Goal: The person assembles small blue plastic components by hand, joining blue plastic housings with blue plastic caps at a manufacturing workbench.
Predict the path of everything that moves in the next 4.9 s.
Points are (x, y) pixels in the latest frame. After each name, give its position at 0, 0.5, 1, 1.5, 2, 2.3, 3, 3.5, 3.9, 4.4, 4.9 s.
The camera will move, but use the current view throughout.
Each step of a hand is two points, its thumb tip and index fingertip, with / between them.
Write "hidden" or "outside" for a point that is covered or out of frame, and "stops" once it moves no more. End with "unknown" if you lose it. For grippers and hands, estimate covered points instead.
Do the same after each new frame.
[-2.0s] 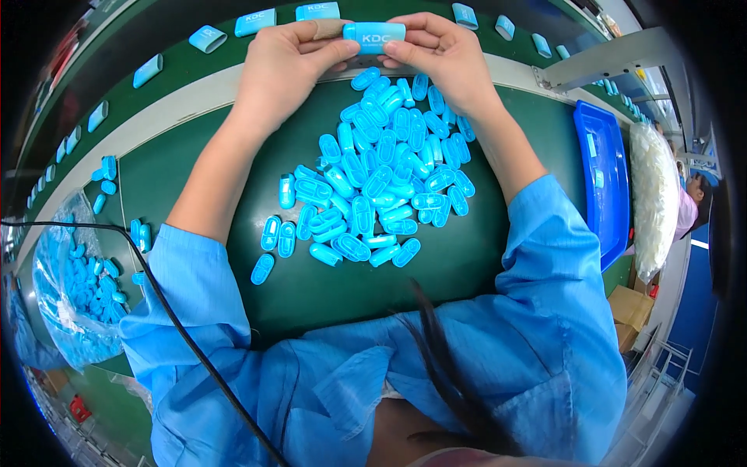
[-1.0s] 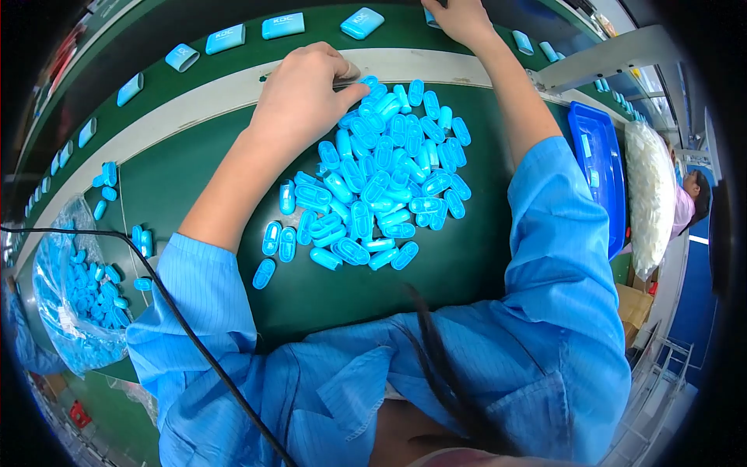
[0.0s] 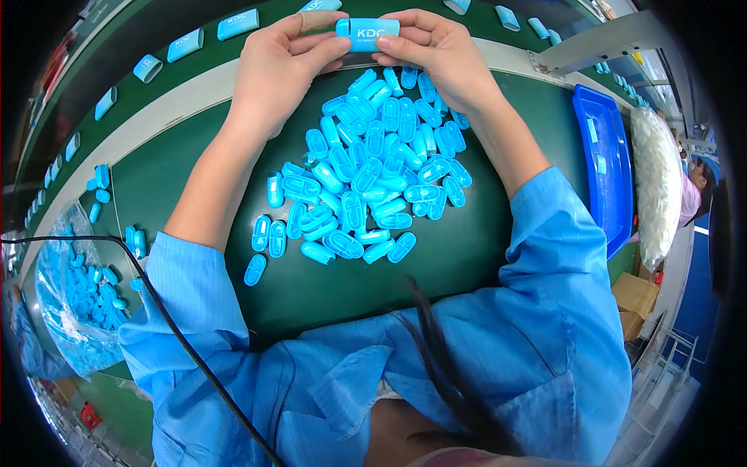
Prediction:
blue KDC housing: (373, 35) (371, 36) (344, 2) (324, 1) stops
blue KDC housing: (456, 5) (456, 5) (456, 5) outside (378, 19) (368, 24) (355, 32) (354, 16) (332, 3) (318, 3) (318, 3)
blue KDC housing: hidden hidden hidden hidden (468, 6) (468, 6) (468, 6) (468, 6) (444, 6) (410, 9) (366, 28)
blue oval cap: hidden hidden hidden (351, 59) (338, 28) (328, 23) (334, 30) (337, 16) hidden hidden hidden
blue oval cap: hidden hidden hidden hidden hidden hidden hidden hidden hidden (327, 49) (335, 25)
left hand: (345, 43)/(342, 20) (348, 47)/(343, 26) (350, 66)/(331, 51) (355, 60)/(343, 48) (333, 33)/(336, 11) (334, 37)/(330, 16) (353, 49)/(339, 22) (337, 63)/(329, 7) (301, 48)/(309, 24) (326, 61)/(331, 37) (335, 36)/(332, 12)
right hand: (382, 39)/(377, 22) (385, 44)/(383, 19) (362, 3)/outside outside (375, 29)/(368, 15) (377, 34)/(371, 16) (374, 41)/(369, 17) (367, 30)/(368, 8) outside (403, 7)/outside (374, 37)/(370, 20)

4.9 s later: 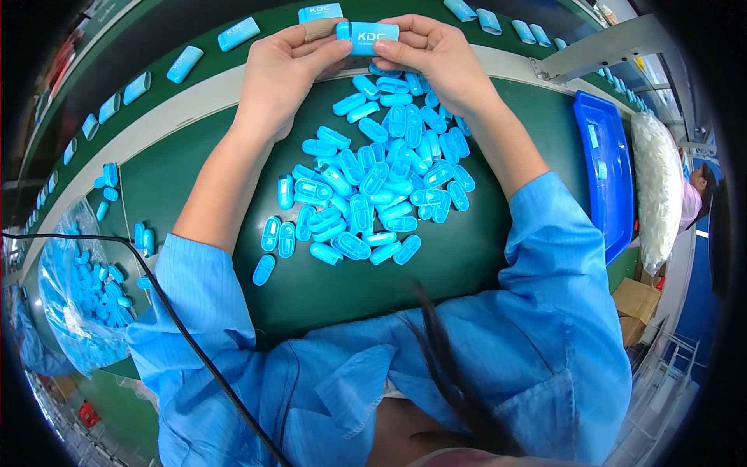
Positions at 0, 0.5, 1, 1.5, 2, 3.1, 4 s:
blue KDC housing: (375, 39) (364, 42) (350, 6) (186, 52) stops
blue KDC housing: (460, 9) (460, 9) (460, 9) (437, 18) (360, 35) outside (243, 20)
blue KDC housing: (489, 21) (489, 21) (489, 21) (489, 21) (489, 21) hidden (415, 23)
blue oval cap: hidden hidden hidden (356, 78) (335, 31) hidden hidden
left hand: (343, 44)/(340, 19) (349, 58)/(341, 29) (347, 72)/(366, 64) (348, 84)/(357, 63) (338, 42)/(336, 31) (335, 82)/(337, 56) (354, 74)/(364, 49)
right hand: (381, 45)/(377, 28) (376, 51)/(377, 27) (367, 2)/outside (432, 9)/(436, 8) (378, 36)/(380, 21) (362, 6)/outside (405, 32)/(407, 17)

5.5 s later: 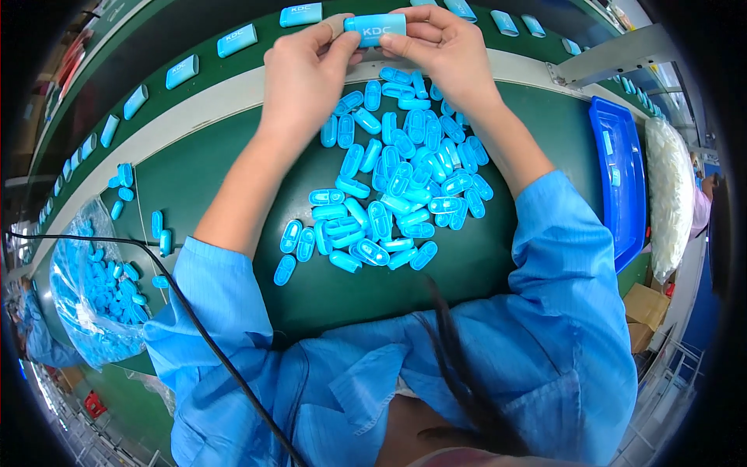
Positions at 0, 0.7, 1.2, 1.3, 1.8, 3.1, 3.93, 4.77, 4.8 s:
blue KDC housing: (381, 30) (368, 28) (333, 8) stops
blue KDC housing: (423, 2) (403, 7) (393, 10) (388, 10) (365, 30) (321, 15) (266, 29) stops
blue KDC housing: (459, 8) (459, 8) (459, 8) (459, 8) (459, 8) hidden (368, 37) (353, 32) (352, 30)
blue oval cap: hidden hidden (356, 98) (348, 89) (333, 33) hidden hidden hidden hidden
left hand: (353, 37)/(350, 22) (353, 47)/(342, 19) (346, 104)/(336, 94) (345, 99)/(336, 87) (340, 46)/(335, 35) (373, 78)/(364, 63) (333, 42)/(330, 21) (348, 55)/(335, 28) (352, 57)/(336, 27)
right hand: (389, 39)/(391, 18) (380, 36)/(381, 21) outside outside (374, 39)/(374, 18) outside (376, 43)/(369, 25) (365, 42)/(363, 21) (363, 39)/(363, 18)

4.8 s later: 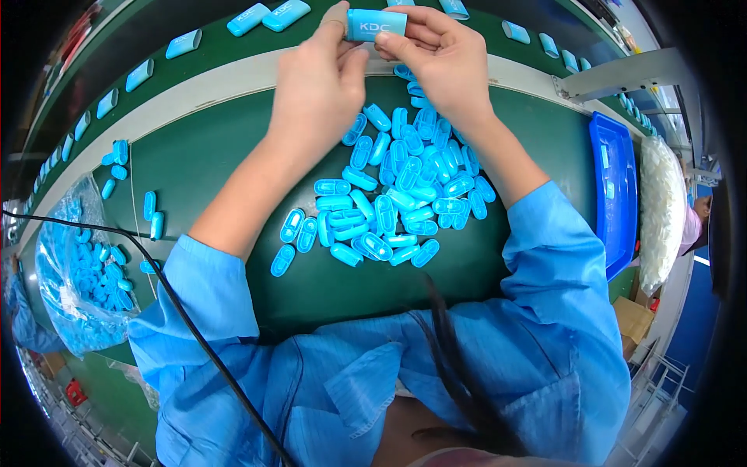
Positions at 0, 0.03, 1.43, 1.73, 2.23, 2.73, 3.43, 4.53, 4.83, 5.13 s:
blue KDC housing: (377, 26) (375, 24) (217, 29) stops
blue KDC housing: (400, 2) (400, 2) (380, 33) (371, 40) (325, 10) (270, 10) stops
blue KDC housing: (454, 8) (454, 8) (454, 8) (441, 7) (420, 7) (400, 8) (392, 32) (263, 8) stops
blue KDC housing: (516, 32) (516, 32) (516, 32) (516, 32) (516, 32) (516, 32) (516, 32) (414, 5) (415, 17) (420, 24)
blue oval cap: hidden hidden hidden hidden hidden (351, 112) (358, 26) hidden hidden hidden
blue oval cap: hidden hidden hidden hidden (411, 73) (411, 73) (411, 73) (411, 73) (393, 55) (375, 26)
left hand: (365, 49)/(354, 21) (370, 52)/(356, 20) (350, 41)/(352, 31) (349, 49)/(347, 35) (338, 72)/(324, 51) (342, 117)/(339, 98) (365, 41)/(363, 28) (396, 75)/(406, 52) (387, 70)/(389, 50) (377, 39)/(374, 32)
right hand: (383, 38)/(382, 18) (382, 35)/(383, 15) (387, 39)/(380, 26) (388, 48)/(381, 29) (344, 6)/(343, 5) (401, 4)/outside (398, 36)/(392, 22) outside (416, 24)/(418, 9) (405, 31)/(401, 15)

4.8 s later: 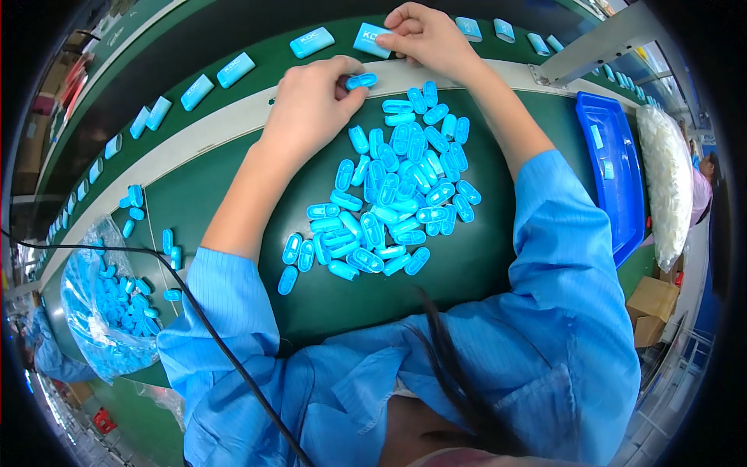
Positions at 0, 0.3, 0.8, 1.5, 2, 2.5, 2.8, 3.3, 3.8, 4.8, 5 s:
blue KDC housing: (373, 40) (368, 50) (365, 63) (361, 68) (315, 36) (299, 31) stops
pair of blue housings: (486, 29) (486, 29) (486, 29) (486, 29) (486, 29) (486, 29) (486, 29) (444, 16) (621, 160) (615, 162) (615, 162)
blue KDC housing: hidden (454, 22) (454, 22) (454, 22) (454, 22) (454, 22) (454, 22) (454, 22) (454, 22) (393, 41) (392, 39)
blue oval cap: (361, 81) (336, 59) (334, 57) (337, 68) hidden hidden hidden hidden hidden hidden hidden
blue oval cap: hidden hidden hidden hidden hidden hidden (349, 59) (339, 63) (314, 58) (351, 40) (356, 43)
pile of blue caps: (394, 189) (394, 189) (394, 189) (394, 189) (394, 189) (405, 178) (399, 162) (404, 157) stops
left hand: (361, 94)/(360, 74) (342, 69)/(341, 60) (345, 73)/(342, 66) (352, 88)/(341, 66) (346, 149)/(311, 61) (371, 235)/(369, 153) (359, 160)/(366, 88) (338, 69)/(334, 54) (314, 58)/(318, 43) (354, 49)/(355, 39) (358, 52)/(356, 40)
right hand: (382, 42)/(383, 27) (368, 55)/(364, 38) (367, 70)/(360, 53) (372, 74)/(363, 55) (331, 36)/(336, 18) (414, 101)/(403, 73) (394, 59)/(395, 29) (445, 36)/(456, 9) (614, 141)/(628, 135) (385, 51)/(375, 40) (387, 53)/(379, 39)

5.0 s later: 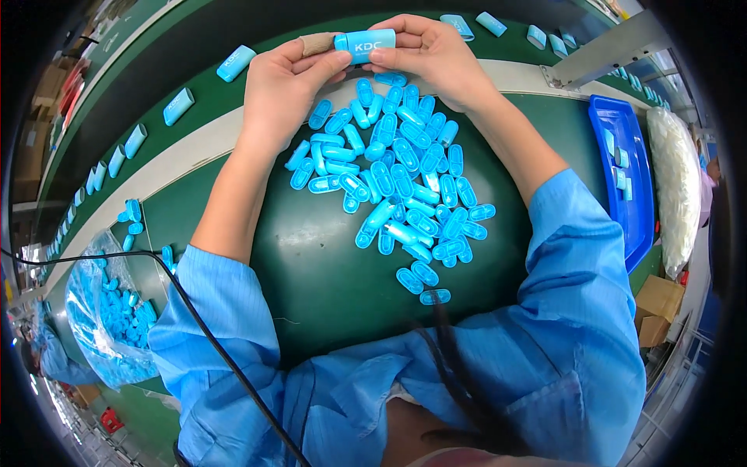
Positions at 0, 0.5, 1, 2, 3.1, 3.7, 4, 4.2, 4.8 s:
blue KDC housing: (371, 46) (377, 43) (330, 45) (257, 58) stops
blue KDC housing: (458, 26) (458, 26) (432, 33) (375, 54) (335, 25) (321, 35) stops
blue KDC housing: (491, 23) (491, 23) (491, 23) (491, 23) hidden (413, 32) (371, 49) (379, 44) (370, 58)
blue oval cap: hidden hidden hidden hidden (366, 90) (356, 70) (349, 59) (347, 49) (344, 50)
left hand: (343, 55)/(341, 40) (362, 62)/(349, 32) (385, 59)/(395, 36) (348, 57)/(349, 43) (340, 55)/(333, 45) (373, 83)/(358, 62) (358, 73)/(354, 57) (345, 56)/(343, 44) (351, 66)/(340, 48)
right hand: (375, 54)/(367, 37) (374, 56)/(374, 32) (366, 18)/(371, 17) (382, 55)/(375, 42) (351, 28)/(362, 33) (406, 35)/(411, 11) (378, 53)/(378, 38) (384, 47)/(384, 32) (385, 62)/(380, 44)

